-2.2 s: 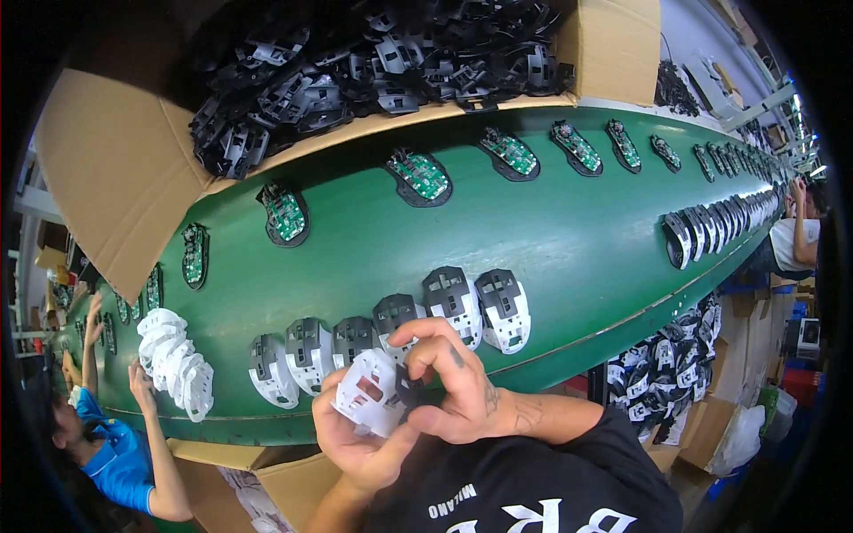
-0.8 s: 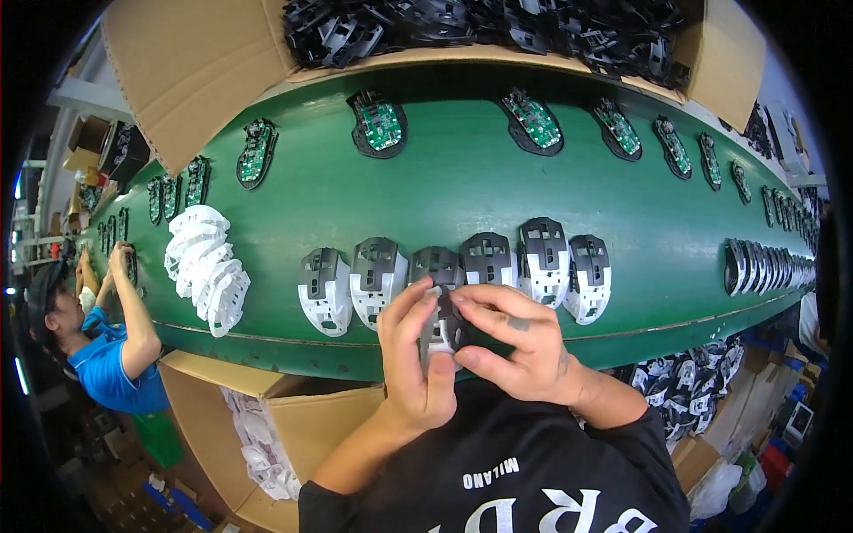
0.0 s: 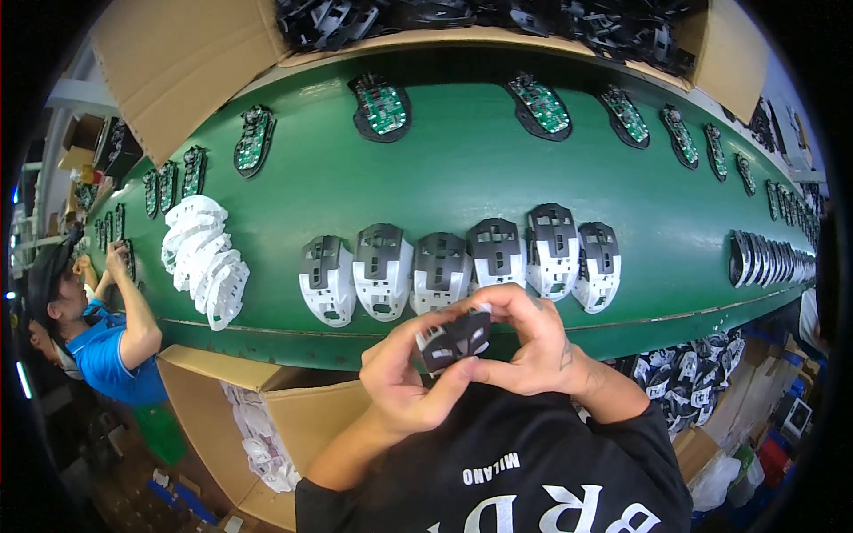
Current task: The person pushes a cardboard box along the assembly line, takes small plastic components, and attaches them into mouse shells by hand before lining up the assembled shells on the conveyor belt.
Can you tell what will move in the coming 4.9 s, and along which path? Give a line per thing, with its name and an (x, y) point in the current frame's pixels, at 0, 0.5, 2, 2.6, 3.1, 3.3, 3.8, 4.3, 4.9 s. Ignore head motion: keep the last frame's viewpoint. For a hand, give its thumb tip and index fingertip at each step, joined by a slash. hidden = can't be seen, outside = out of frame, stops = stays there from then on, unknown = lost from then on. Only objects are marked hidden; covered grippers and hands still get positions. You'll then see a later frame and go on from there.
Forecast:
white mouse shell: (446, 341) (419, 348) (337, 302) stops
black button cover: (457, 338) (444, 337) (331, 266) stops
white mouse shell: hidden hidden (203, 264) (229, 224) (355, 294) (408, 315) (446, 317) (457, 318) (451, 331)
black button cover: hidden hidden (538, 17) (538, 58) (506, 281) (457, 315) (465, 333) (487, 330) (453, 330)
left hand: (467, 358)/(448, 317) (431, 355)/(408, 321) (208, 297)/(169, 261) (224, 244)/(182, 225) (394, 327)/(314, 245) (456, 361)/(389, 266) (412, 369)/(418, 266) (429, 370)/(420, 262) (457, 373)/(466, 290)
right hand: (461, 365)/(465, 301) (449, 353)/(441, 332) (527, 29)/(535, 1) (510, 78)/(531, 42) (448, 318)/(498, 244) (425, 351)/(446, 283) (478, 365)/(470, 304) (484, 367)/(481, 300) (482, 375)/(461, 290)

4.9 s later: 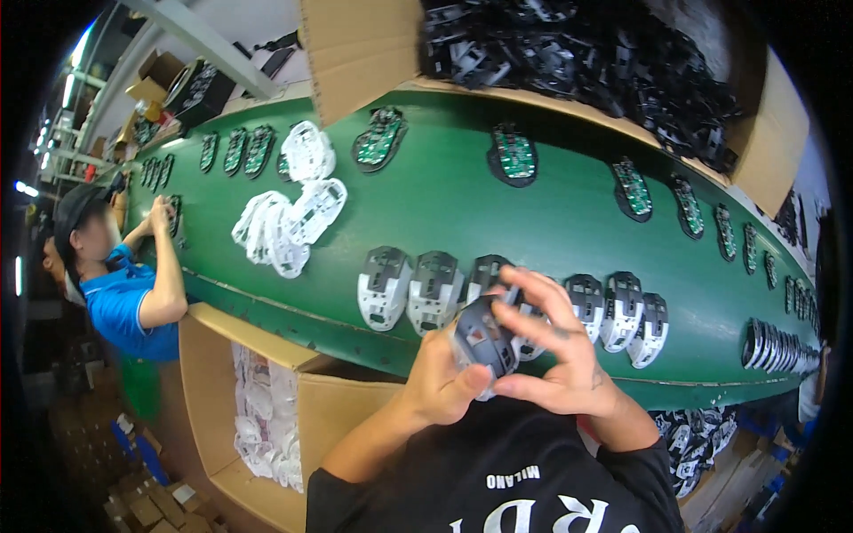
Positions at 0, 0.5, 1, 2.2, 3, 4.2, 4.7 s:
white mouse shell: (473, 349) (489, 347) (455, 378) (346, 270) stops
black button cover: (488, 334) (496, 343) (484, 374) (353, 247) stops
white mouse shell: (316, 209) (316, 209) (316, 209) (320, 206) (371, 270) (379, 282) (326, 318)
black button cover: hidden hidden hidden (535, 125) (503, 205) (479, 241) (435, 312)
left hand: (483, 372)/(498, 312) (503, 372)/(496, 327) (467, 376)/(461, 360) (341, 220)/(316, 178) (389, 294)/(367, 239) (380, 303)/(354, 250) (358, 326)/(323, 287)
right hand: (497, 387)/(498, 307) (491, 385)/(489, 312) (482, 382)/(467, 351) (543, 153)/(548, 133) (505, 225)/(501, 185) (476, 268)/(474, 219) (442, 329)/(423, 285)

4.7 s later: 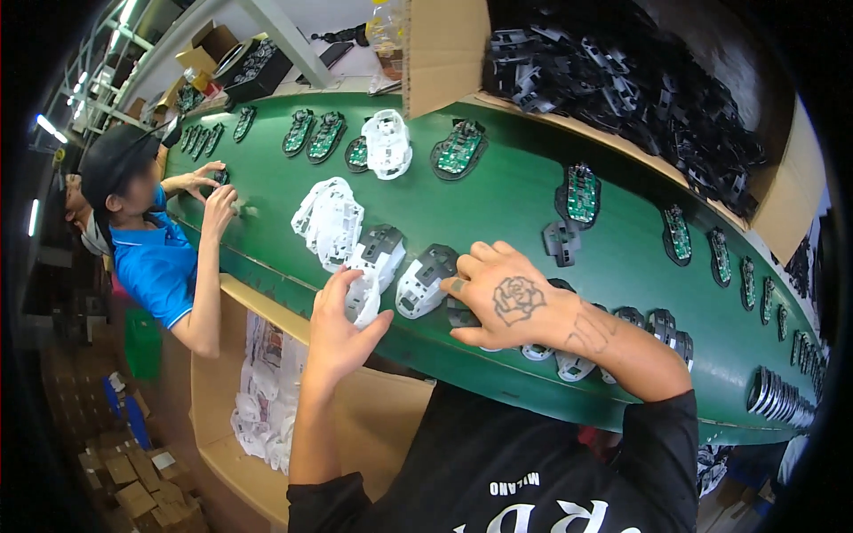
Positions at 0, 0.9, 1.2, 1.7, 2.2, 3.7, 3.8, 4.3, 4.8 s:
white mouse shell: (361, 298) (443, 287) (499, 299) (511, 328) (511, 324) (531, 333) (531, 337) (521, 335) (470, 364)
black button cover: (461, 312) (521, 311) (522, 307) (541, 296) (554, 300) (522, 325) (521, 332) (532, 333) (493, 364)
left hand: (383, 315)/(356, 273) (443, 359)/(395, 251) (480, 376)/(444, 310) (478, 392)/(445, 341) (475, 382)/(442, 325) (486, 331)/(480, 295) (490, 334)/(480, 298) (522, 353)/(512, 320) (493, 367)/(477, 355)
right hand: (465, 329)/(453, 284) (509, 347)/(524, 289) (485, 353)/(512, 287) (504, 347)/(513, 283) (512, 349)/(522, 283) (491, 344)/(511, 283) (491, 349)/(508, 287) (509, 356)/(535, 309) (497, 375)/(491, 354)

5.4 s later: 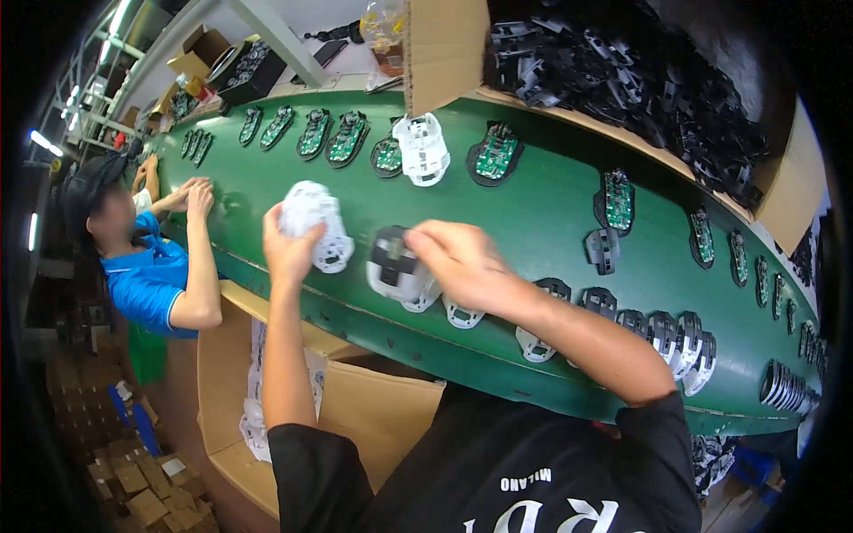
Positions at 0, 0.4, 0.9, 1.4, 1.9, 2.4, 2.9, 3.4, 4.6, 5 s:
white mouse shell: (396, 274) (414, 278) (437, 283) stops
black button cover: (395, 251) (411, 251) (431, 252) stops
white mouse shell: hidden hidden hidden (610, 228) (593, 267) (571, 323) (562, 327) (585, 342) (524, 381) (327, 268)
black button cover: (602, 249) (602, 249) (609, 250) (637, 259) (624, 321) (613, 325) (609, 337) (606, 331) (544, 386) (325, 242)
stack of white mouse shells: (316, 225) (386, 268) (545, 208) (589, 184) stops
left hand: (322, 226)/(285, 203) (388, 291)/(333, 222) (532, 208)/(512, 166) (555, 219)/(576, 191) (579, 293)/(565, 214) (552, 315)/(578, 304) (547, 305)/(566, 309) (588, 374)/(588, 337) (553, 389)/(534, 361) (308, 227)/(308, 254)
right hand: (413, 238)/(412, 246) (422, 226)/(415, 218) (608, 285)/(599, 253) (617, 289)/(624, 240) (596, 358)/(633, 308) (599, 356)/(623, 300) (588, 357)/(613, 308) (596, 379)/(624, 285) (552, 392)/(552, 373) (554, 291)/(556, 249)

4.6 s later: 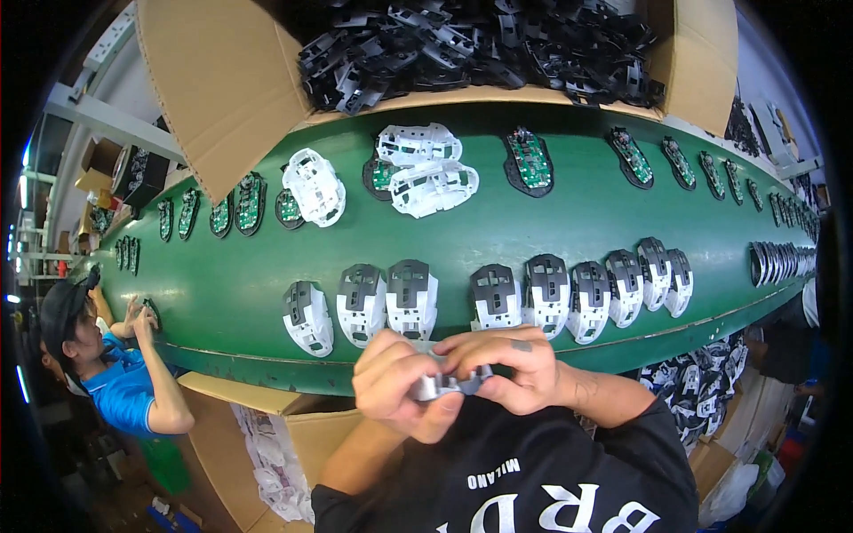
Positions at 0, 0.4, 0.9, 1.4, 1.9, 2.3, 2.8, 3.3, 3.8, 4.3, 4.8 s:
white mouse shell: (437, 385) (252, 333) (281, 325) (291, 321) stops
black button cover: (467, 381) (243, 310) (271, 297) (280, 295) (290, 294) stops
white mouse shell: (315, 187) (315, 187) (315, 187) (315, 187) (317, 185) (309, 180) (429, 337) (450, 343) (449, 346) (476, 341) (456, 382)
black button cover: hidden hidden hidden (565, 75) (512, 113) (506, 213) (494, 231) (476, 330) (467, 334) (492, 336) (473, 375)
left hand: (463, 388)/(437, 364) (227, 301)/(238, 323) (260, 284)/(258, 291) (297, 225)/(332, 178) (329, 206)/(318, 159) (344, 200)/(305, 142) (400, 322)/(427, 281) (424, 306)/(473, 301) (432, 313)/(469, 299) (483, 346)/(476, 328) (478, 387)/(453, 362)
right hand: (470, 388)/(463, 369) (441, 284)/(428, 243) (490, 250)/(483, 218) (559, 74)/(557, 60) (537, 117)/(541, 108) (508, 221)/(516, 188) (491, 255)/(494, 208) (496, 353)/(475, 292) (485, 372)/(462, 312) (481, 374)/(486, 301) (475, 405)/(450, 352)

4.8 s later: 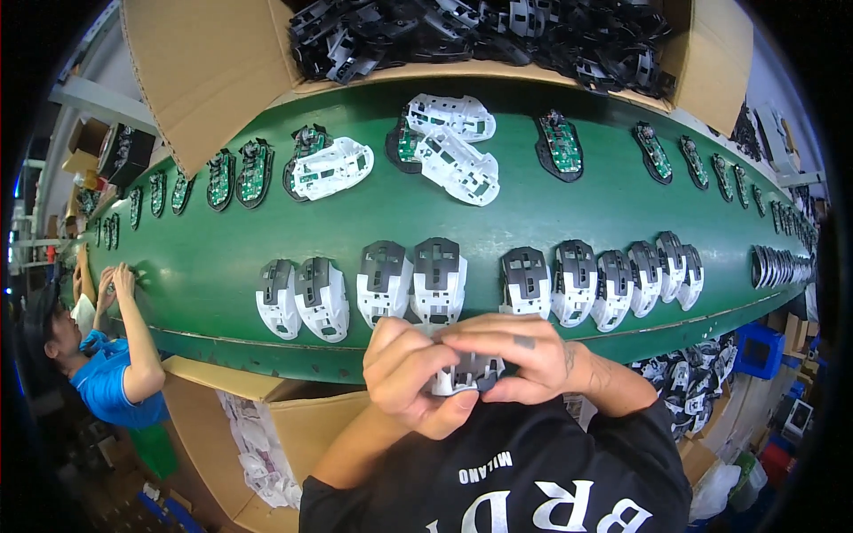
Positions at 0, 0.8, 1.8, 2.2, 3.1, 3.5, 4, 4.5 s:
white mouse shell: (439, 288) (447, 289) (408, 301) stops
black button cover: (437, 257) (447, 256) (405, 273) stops
white mouse shell: (382, 292) (394, 289) (361, 308) stops
black button cover: (384, 261) (398, 256) (357, 276) stops
white mouse shell: (460, 377) (255, 281) (242, 289) stops
black button cover: (477, 369) (258, 259) (247, 264) stops
white mouse shell: (331, 168) (331, 168) (398, 154) (404, 255) (410, 343) (448, 344) (423, 351) (429, 357)
black button cover: hidden hidden hidden (603, 84) (461, 322) (463, 307) (466, 290) (458, 346)
left hand: (482, 383)/(455, 354) (237, 255)/(227, 247) (354, 200)/(371, 137) (389, 302)/(359, 213) (424, 390)/(392, 350) (499, 364)/(450, 310) (461, 318)/(448, 296) (464, 361)/(440, 338)
right hand: (477, 399)/(453, 344) (471, 310)/(463, 268) (571, 147)/(571, 123) (622, 100)/(625, 92) (475, 296)/(466, 308) (509, 281)/(465, 267) (463, 330)/(468, 256) (451, 368)/(454, 317)

